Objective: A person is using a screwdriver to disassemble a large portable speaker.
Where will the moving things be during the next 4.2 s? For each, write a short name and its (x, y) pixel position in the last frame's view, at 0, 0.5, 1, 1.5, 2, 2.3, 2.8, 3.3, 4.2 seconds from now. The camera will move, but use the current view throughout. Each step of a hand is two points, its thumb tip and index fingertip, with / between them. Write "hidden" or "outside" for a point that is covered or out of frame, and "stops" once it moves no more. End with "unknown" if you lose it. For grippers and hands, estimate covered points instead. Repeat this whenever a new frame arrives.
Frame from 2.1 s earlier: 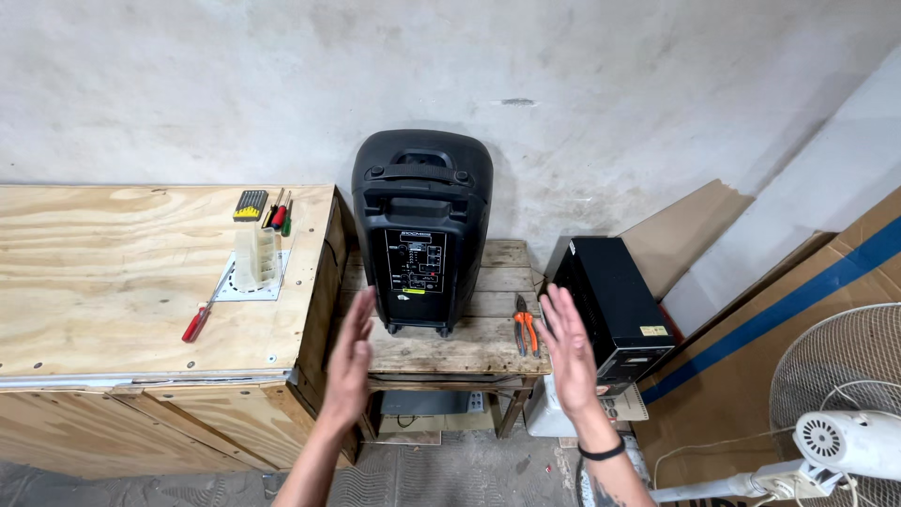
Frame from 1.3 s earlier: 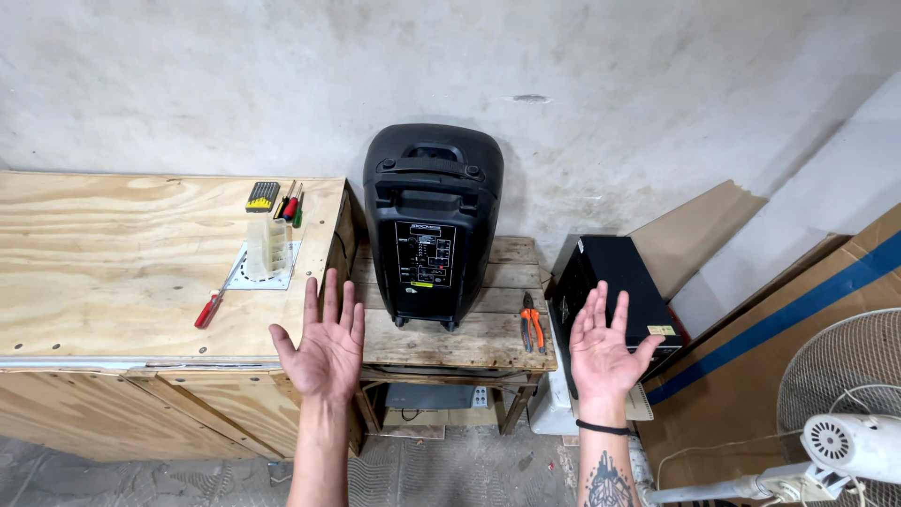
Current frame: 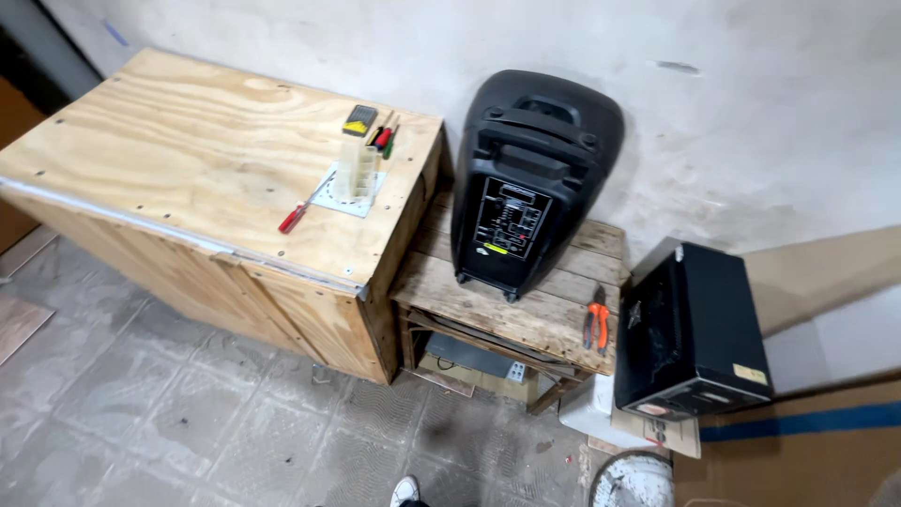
long red-handled screwdriver: (300, 213) (300, 213) (300, 213) (303, 195) (297, 194) (372, 250) (461, 292) (458, 246) (463, 253)
left hand: (365, 482)/(352, 479) (315, 479)/(312, 481) (252, 400)/(256, 409) (255, 380)/(258, 386) (238, 278)/(244, 276) (347, 216)/(359, 210) (471, 236)/(479, 237) (473, 192)/(480, 190) (495, 125)/(509, 120)

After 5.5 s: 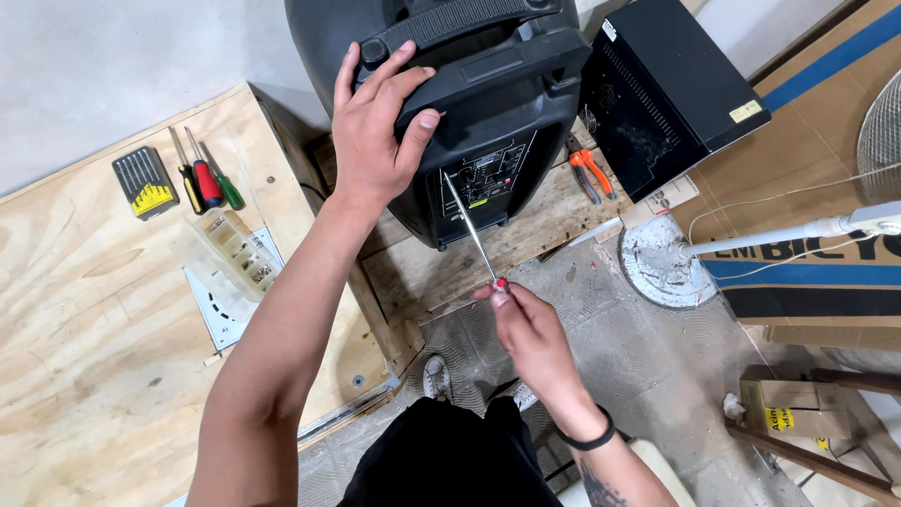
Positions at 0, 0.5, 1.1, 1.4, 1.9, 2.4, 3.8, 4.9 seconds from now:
left hand: (432, 110)/(430, 77) (433, 110)/(431, 78) (434, 111)/(431, 77) (431, 114)/(429, 74) (428, 120)/(420, 75) (482, 235)/(489, 221) (470, 224)/(470, 191) (464, 216)/(461, 179)
right hand: (499, 295)/(479, 295) (514, 298)/(487, 272) (508, 294)/(499, 264) (504, 294)/(497, 275) (497, 293)/(494, 283) (507, 300)/(515, 278) (496, 313)/(489, 291) (490, 315)/(498, 285)

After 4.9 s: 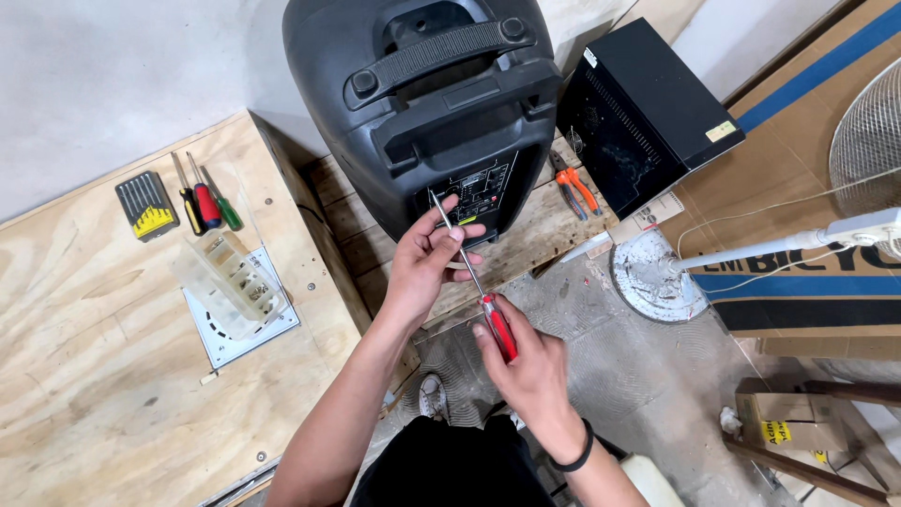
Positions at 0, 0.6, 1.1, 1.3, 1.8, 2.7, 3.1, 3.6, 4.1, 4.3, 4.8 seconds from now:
long red-handled screwdriver: (481, 293) (481, 294) (483, 297) (482, 295) (480, 295) (484, 297) (480, 298) (481, 297) (491, 290) (489, 286) (517, 310)
left hand: (458, 233)/(456, 199) (460, 231)/(458, 198) (456, 231)/(454, 198) (453, 228)/(455, 196) (459, 231)/(456, 198) (455, 230)/(456, 196) (450, 225)/(454, 196) (452, 223)/(455, 194) (431, 194)/(446, 185) stops
right hand: (485, 328)/(492, 299) (495, 327)/(469, 307) (494, 328)/(471, 307) (489, 326)/(493, 297) (486, 328)/(493, 300) (489, 331)/(480, 309) (500, 325)/(473, 312) (493, 327)/(474, 311) (504, 327)/(503, 297) (511, 325)/(499, 302) (532, 342)/(530, 323)

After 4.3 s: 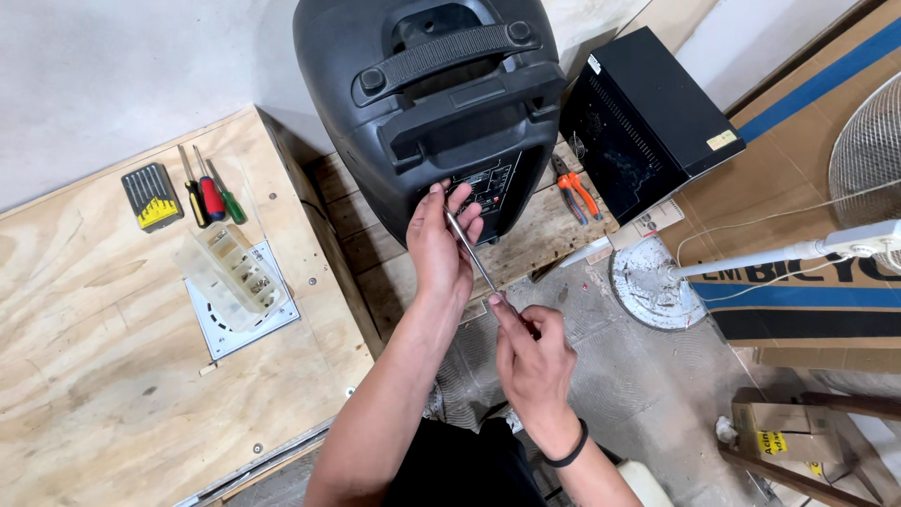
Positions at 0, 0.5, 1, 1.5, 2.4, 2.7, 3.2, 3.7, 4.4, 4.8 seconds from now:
long red-handled screwdriver: (490, 284) (517, 309) (524, 314) (496, 347) (431, 352) (440, 348) (497, 322) (515, 296) (568, 256) (563, 255)
left hand: (436, 188)/(449, 184) (434, 188)/(452, 187) (434, 195)/(446, 197) (370, 289)/(373, 279) (247, 303)/(243, 301) (336, 317)/(338, 307) (464, 256)/(474, 233) (492, 227)/(476, 200) (546, 197)/(531, 162) (539, 195)/(527, 161)
right hand: (511, 324)/(499, 301) (532, 341)/(529, 323) (536, 350)/(538, 327) (514, 379)/(509, 346) (453, 372)/(447, 348) (462, 368)/(455, 343) (511, 361)/(483, 330) (524, 334)/(506, 302) (583, 290)/(563, 264) (573, 290)/(563, 263)

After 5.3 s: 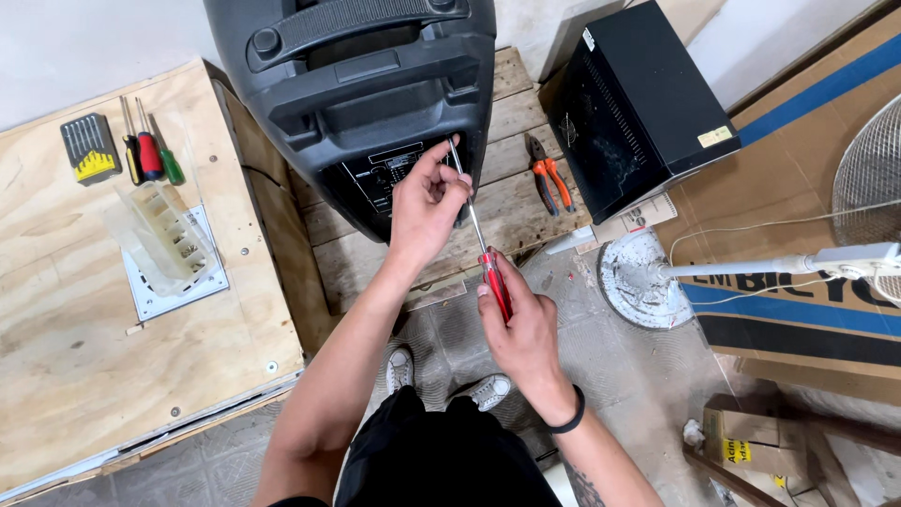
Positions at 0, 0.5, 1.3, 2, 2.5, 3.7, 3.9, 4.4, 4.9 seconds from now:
left hand: (463, 181)/(456, 140) (461, 178)/(451, 139) (465, 184)/(454, 142) (463, 181)/(452, 139) (470, 179)/(457, 141) (476, 182)/(475, 153) stops
right hand: (484, 292)/(488, 254) (487, 290)/(488, 252) (492, 293)/(492, 255) (491, 291)/(490, 253) (493, 285)/(496, 249) (483, 284)/(493, 257) (495, 284)/(473, 267) stops

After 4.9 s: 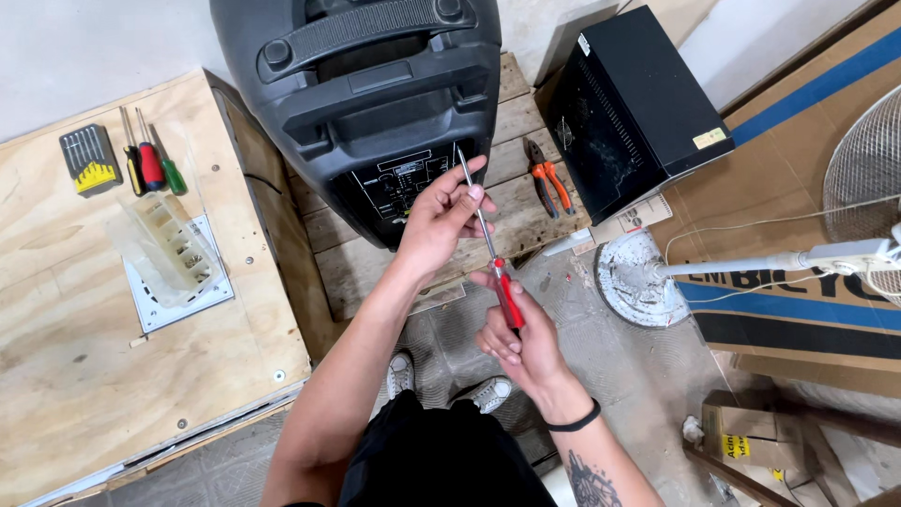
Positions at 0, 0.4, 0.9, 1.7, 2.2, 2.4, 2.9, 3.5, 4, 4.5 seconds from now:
left hand: (479, 191)/(482, 161) (482, 189)/(482, 160) (484, 189)/(483, 158) (484, 191)/(482, 160) (484, 192)/(483, 160) (484, 195)/(481, 161) (489, 197)/(484, 160) (494, 204)/(485, 162) (491, 199)/(484, 161) (486, 195)/(482, 160)
right hand: (505, 291)/(479, 273) (497, 292)/(503, 265) (496, 294)/(501, 267) (504, 294)/(482, 279) (515, 289)/(480, 279) (497, 294)/(500, 274) (500, 295)/(498, 280) (502, 291)/(506, 269) (499, 294)/(490, 282) (495, 300)/(479, 288)

